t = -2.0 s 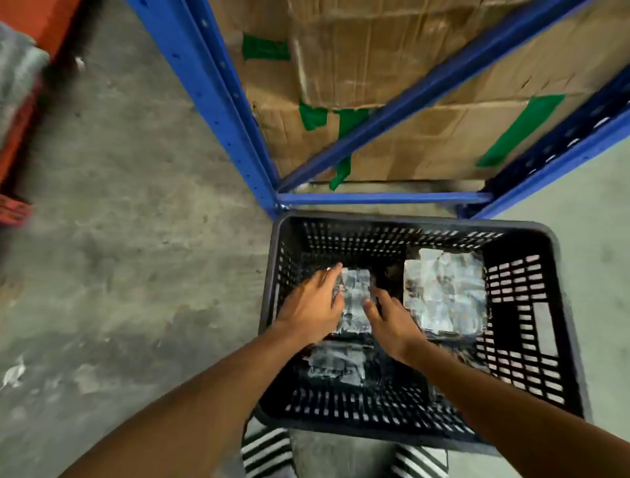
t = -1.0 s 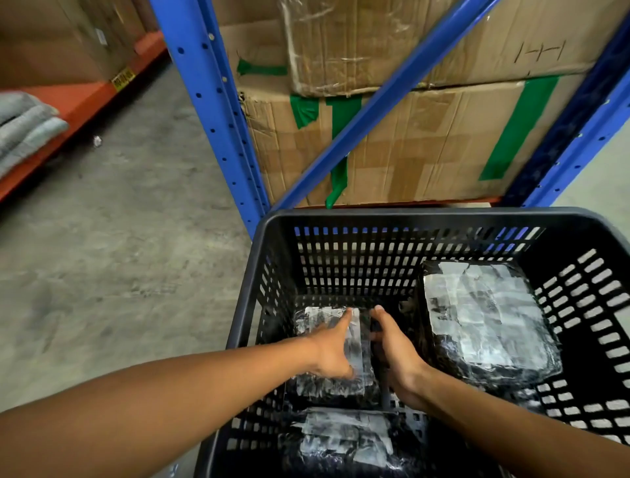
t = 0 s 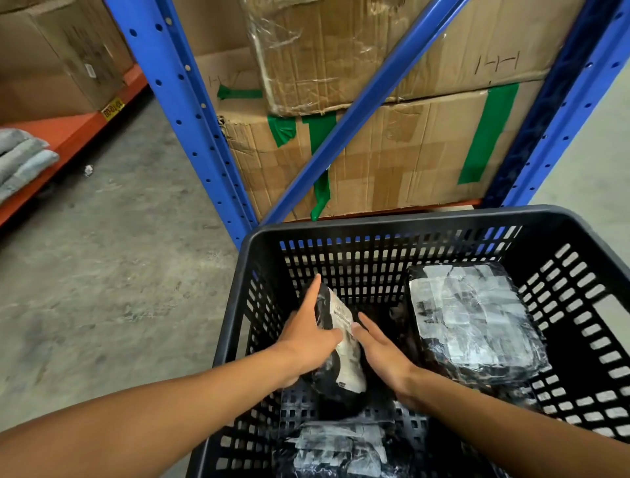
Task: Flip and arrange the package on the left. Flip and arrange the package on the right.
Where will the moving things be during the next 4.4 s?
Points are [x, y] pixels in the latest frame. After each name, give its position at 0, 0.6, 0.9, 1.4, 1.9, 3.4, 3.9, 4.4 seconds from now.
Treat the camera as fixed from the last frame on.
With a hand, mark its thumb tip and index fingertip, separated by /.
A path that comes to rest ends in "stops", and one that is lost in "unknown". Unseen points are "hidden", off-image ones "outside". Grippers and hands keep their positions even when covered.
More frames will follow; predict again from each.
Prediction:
black wrapped package with white label: [338, 347] [334, 352] [332, 356] [335, 356] [339, 383] [339, 383] hidden hidden
black wrapped package with white label: [474, 320] [474, 320] [474, 320] [474, 320] [468, 321] [358, 322] [341, 340] [336, 345]
left hand: [337, 334]/[319, 271] [319, 358]/[321, 304] [310, 360]/[319, 307] [319, 347]/[322, 308] [438, 289]/[441, 261] [344, 315]/[330, 261] [321, 332]/[311, 286] [317, 338]/[307, 291]
right hand: [353, 319]/[356, 305] [358, 357]/[359, 323] [361, 374]/[355, 333] [367, 374]/[353, 344] [488, 275]/[496, 267] [369, 307]/[380, 268] [351, 330]/[359, 291] [343, 333]/[356, 289]

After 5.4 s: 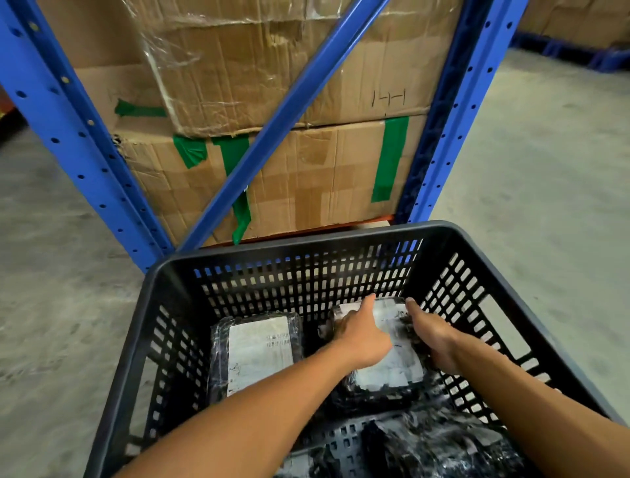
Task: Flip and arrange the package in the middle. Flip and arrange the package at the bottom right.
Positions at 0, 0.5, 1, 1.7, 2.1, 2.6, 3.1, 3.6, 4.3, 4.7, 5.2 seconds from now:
black wrapped package with red-marked label: [384, 350] [361, 346] [330, 324] [255, 374] [256, 376] [263, 365] stops
black wrapped package with white label: hidden hidden [359, 387] [359, 387] [359, 387] [370, 365] [366, 340] [346, 334] [384, 350] [386, 358] [386, 361]
left hand: [378, 338]/[374, 290] [384, 339]/[351, 262] [310, 317]/[305, 250] [241, 344]/[234, 306] [240, 357]/[234, 308] [366, 333]/[354, 297] [421, 367]/[359, 309] [370, 346]/[346, 288] [383, 347]/[352, 302] [383, 358]/[359, 317] [370, 368]/[357, 320]
right hand: [406, 294]/[401, 320] [414, 258]/[379, 273] [336, 293]/[347, 270] [266, 351]/[281, 300] [267, 349]/[277, 304] [388, 319]/[385, 318] [412, 293]/[382, 313] [403, 280]/[370, 294] [379, 328]/[388, 304] [389, 346]/[394, 310] [394, 346]/[394, 311]

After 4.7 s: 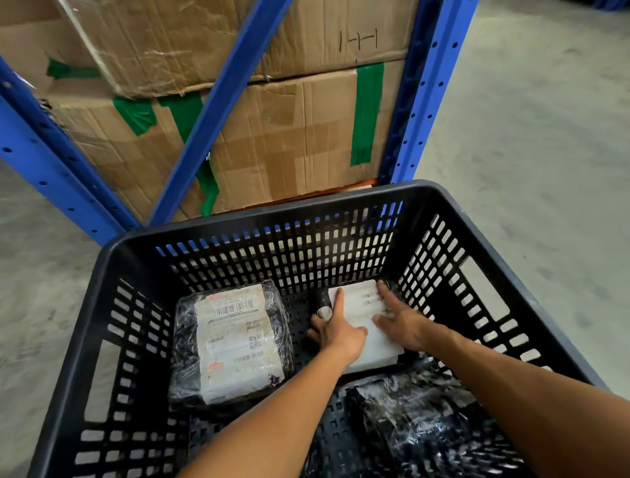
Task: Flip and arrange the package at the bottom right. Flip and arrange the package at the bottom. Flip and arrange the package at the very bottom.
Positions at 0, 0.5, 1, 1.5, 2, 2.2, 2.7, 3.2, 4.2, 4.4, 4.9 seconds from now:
black wrapped package with white label: [413, 409] [413, 409] [413, 409] [421, 411] [393, 369] [388, 345] [371, 303] [369, 306] [346, 334] stops
black wrapped package labeled 310-BAL17: [249, 471] [249, 471] [249, 471] [249, 471] [249, 471] [249, 471] [249, 471] [249, 471] [249, 471] [249, 471] outside
left hand: [365, 326]/[341, 286] [352, 336]/[339, 290] [402, 388]/[394, 359] [383, 406]/[395, 397] [378, 391]/[367, 349] [365, 322]/[361, 291] [341, 264]/[315, 223] [345, 290]/[328, 252] [346, 318]/[355, 308] [261, 421]/[258, 419] outside
right hand: [371, 314]/[377, 278] [376, 314]/[377, 279] [399, 328]/[402, 326] [467, 459]/[446, 399] [397, 333]/[396, 327] [396, 263]/[390, 265] [389, 269]/[393, 223] [382, 270]/[388, 234] [370, 280]/[370, 273] [313, 408]/[309, 404] outside/[260, 475]

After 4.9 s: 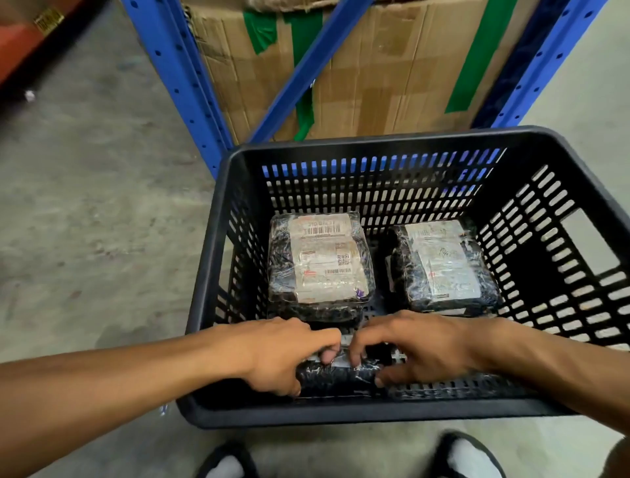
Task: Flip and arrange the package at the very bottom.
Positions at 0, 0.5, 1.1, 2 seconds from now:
black wrapped package labeled 310-BAL17: [335, 367] [348, 315] [373, 225] [453, 249]
left hand: [299, 388]/[326, 358] [314, 283]/[336, 269] [339, 187]/[316, 130] [417, 221]/[393, 192]
right hand: [370, 380]/[348, 360] [393, 298]/[374, 263] [419, 158]/[401, 146] [470, 214]/[472, 190]

